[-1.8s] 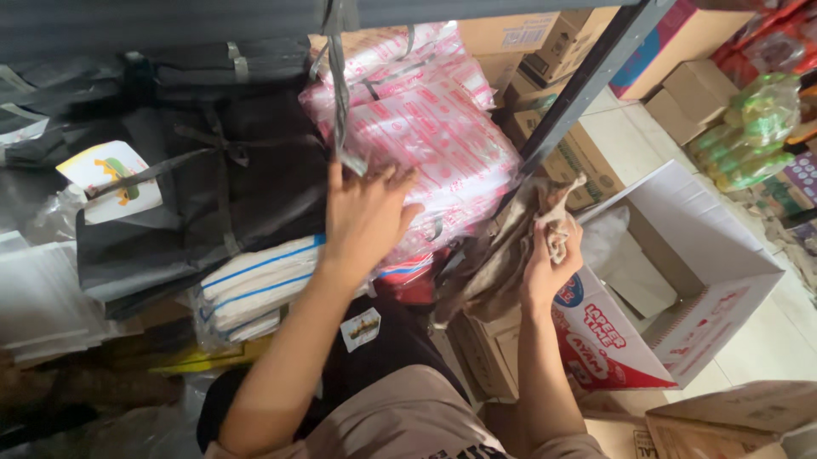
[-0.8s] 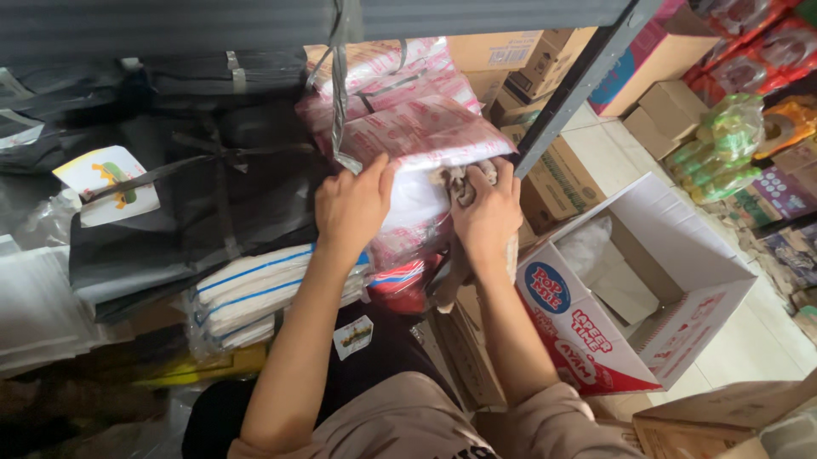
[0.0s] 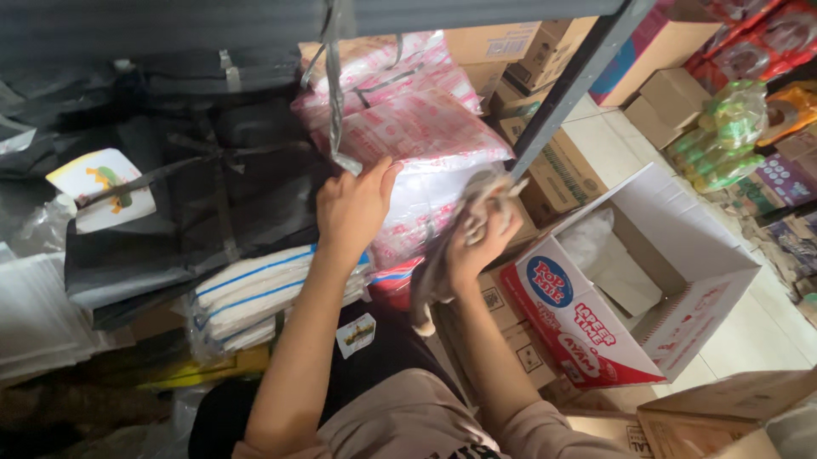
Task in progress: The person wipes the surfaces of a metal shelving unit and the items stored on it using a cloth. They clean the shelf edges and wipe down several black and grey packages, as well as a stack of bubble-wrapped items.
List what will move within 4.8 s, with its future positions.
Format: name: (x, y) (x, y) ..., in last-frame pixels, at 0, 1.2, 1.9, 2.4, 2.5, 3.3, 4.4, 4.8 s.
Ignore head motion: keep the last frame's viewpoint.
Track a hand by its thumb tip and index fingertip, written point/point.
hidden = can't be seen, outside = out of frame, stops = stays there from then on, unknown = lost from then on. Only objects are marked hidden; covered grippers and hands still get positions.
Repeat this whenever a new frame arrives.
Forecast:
beige checked cloth: (470, 227) (517, 149) (522, 142) (586, 41) (575, 47) (547, 56) (355, 69) (166, 76)
left hand: (396, 168)/(385, 157) (400, 174)/(390, 164) (396, 223)/(396, 206) (302, 230)/(277, 204) (301, 231)/(276, 205) (301, 233)/(275, 206) (297, 244)/(273, 216) (297, 246)/(270, 218)
right hand: (469, 216)/(483, 202) (498, 151)/(521, 140) (520, 122)/(567, 111) (554, 27)/(589, 0) (535, 25)/(569, 5) (534, 22)/outside (223, 26)/outside outside

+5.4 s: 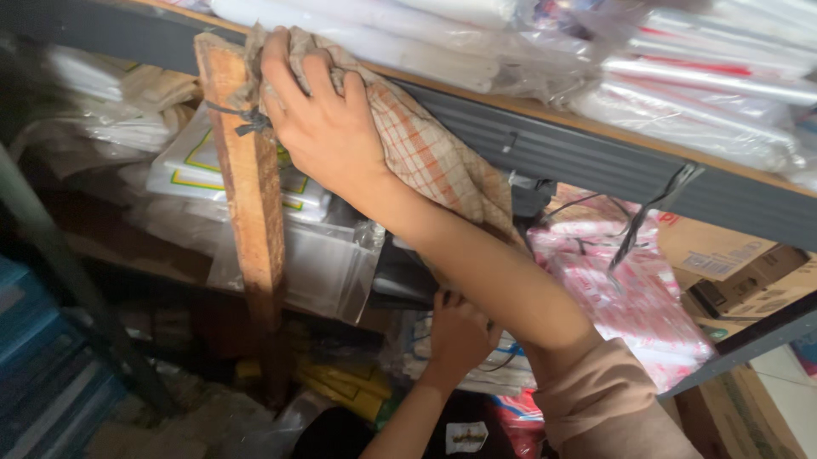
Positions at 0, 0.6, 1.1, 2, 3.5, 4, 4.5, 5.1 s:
beige checked cloth: (402, 147) (411, 211) (306, 300) (178, 71) (100, 64) (127, 98) (64, 84) (5, 124)
left hand: (503, 318)/(498, 295) (467, 325)/(463, 321) (283, 265)/(213, 247) (185, 72)/(146, 34) (89, 38)/(38, 0) (161, 59)/(177, 34) (143, 63)/(162, 32) (31, 73)/(37, 29)
right hand: (298, 106)/(290, 62) (323, 193)/(302, 153) (257, 272)/(244, 218) (352, 92)/(377, 58) (339, 86)/(376, 53) (337, 88)/(373, 55) (333, 86)/(372, 55) (333, 89)/(367, 48)

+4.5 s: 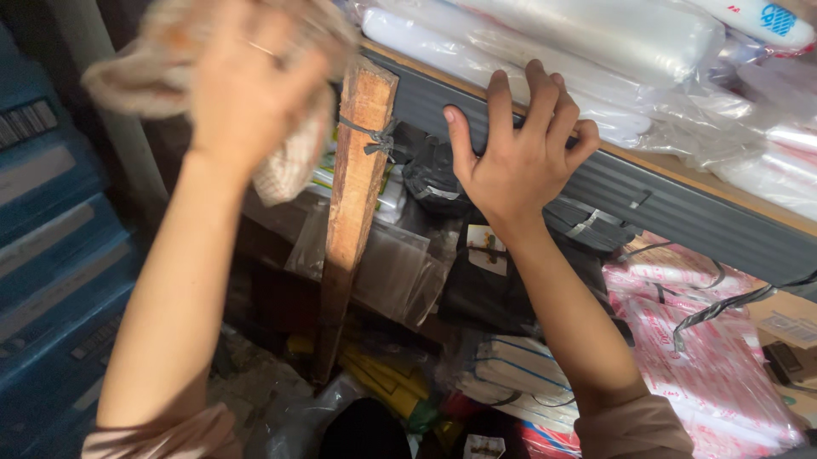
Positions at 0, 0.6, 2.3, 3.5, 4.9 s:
beige checked cloth: (223, 83) (158, 108) (223, 330) hidden (222, 334)
left hand: (289, 68)/(314, 42) (185, 64)/(199, 26) (183, 358)/(155, 383) (192, 181)/(181, 174) (223, 309)/(211, 295)

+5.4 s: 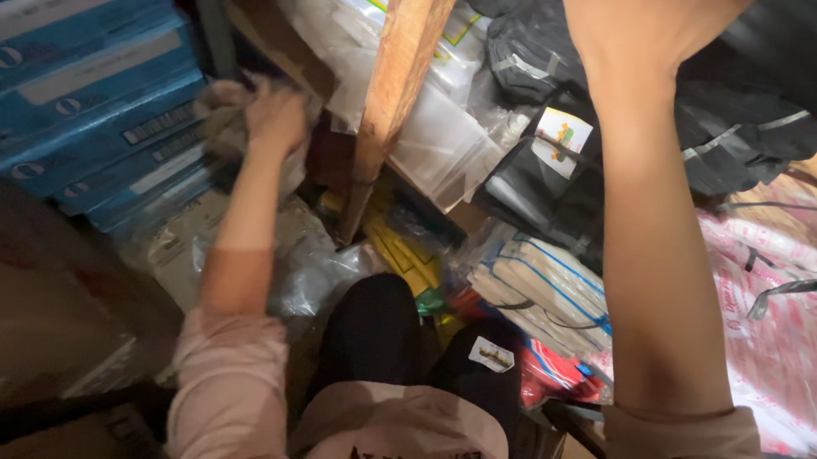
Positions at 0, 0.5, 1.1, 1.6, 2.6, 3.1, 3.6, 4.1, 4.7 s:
beige checked cloth: (243, 128) (275, 227) (428, 283) (600, 401) outside outside outside (726, 458) outside
left hand: (299, 118)/(302, 107) (271, 202)/(264, 183) (433, 256)/(432, 231) (619, 430)/(637, 393) outside outside outside/(607, 451) outside/(594, 441) (562, 452)/(593, 434)

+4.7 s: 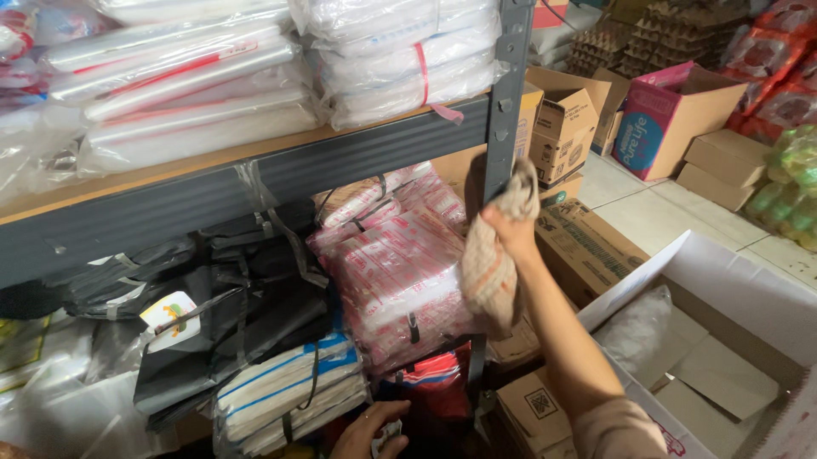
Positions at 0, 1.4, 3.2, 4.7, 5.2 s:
beige checked cloth: (498, 249) (494, 240) (508, 119) (513, 217) (491, 200)
left hand: (401, 441)/(404, 402) (501, 258)/(459, 221) (483, 226)/(476, 218) (456, 223)/(466, 226) (448, 218)/(472, 225)
right hand: (485, 214)/(495, 205) (484, 226)/(483, 199) (485, 47)/(522, 3) (518, 242)/(532, 192) (477, 200)/(483, 163)

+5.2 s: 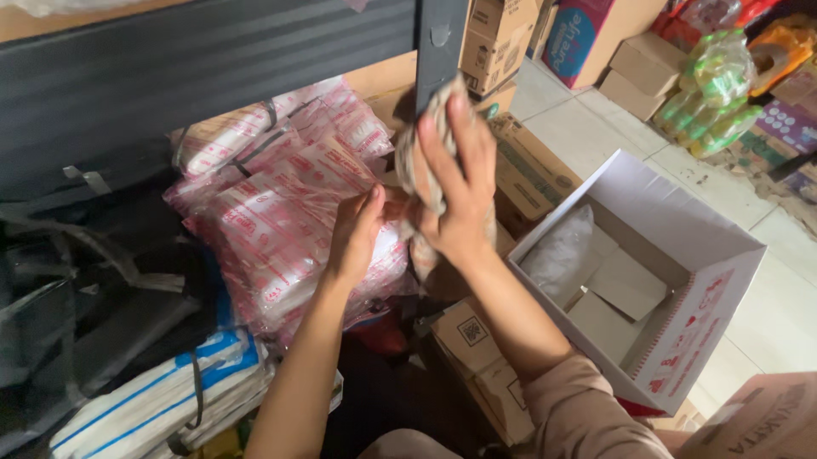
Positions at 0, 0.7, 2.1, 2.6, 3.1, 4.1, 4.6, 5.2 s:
beige checked cloth: (437, 179) (429, 277) (349, 352) (323, 394) (248, 429) outside outside outside
left hand: (375, 188)/(408, 195) (379, 193)/(410, 193) outside (249, 432)/(233, 417) outside outside outside outside/(194, 436)
right hand: (416, 177)/(426, 121) (419, 293)/(420, 275) (347, 336)/(364, 313) (255, 420)/(249, 402) outside outside outside outside/(163, 451)

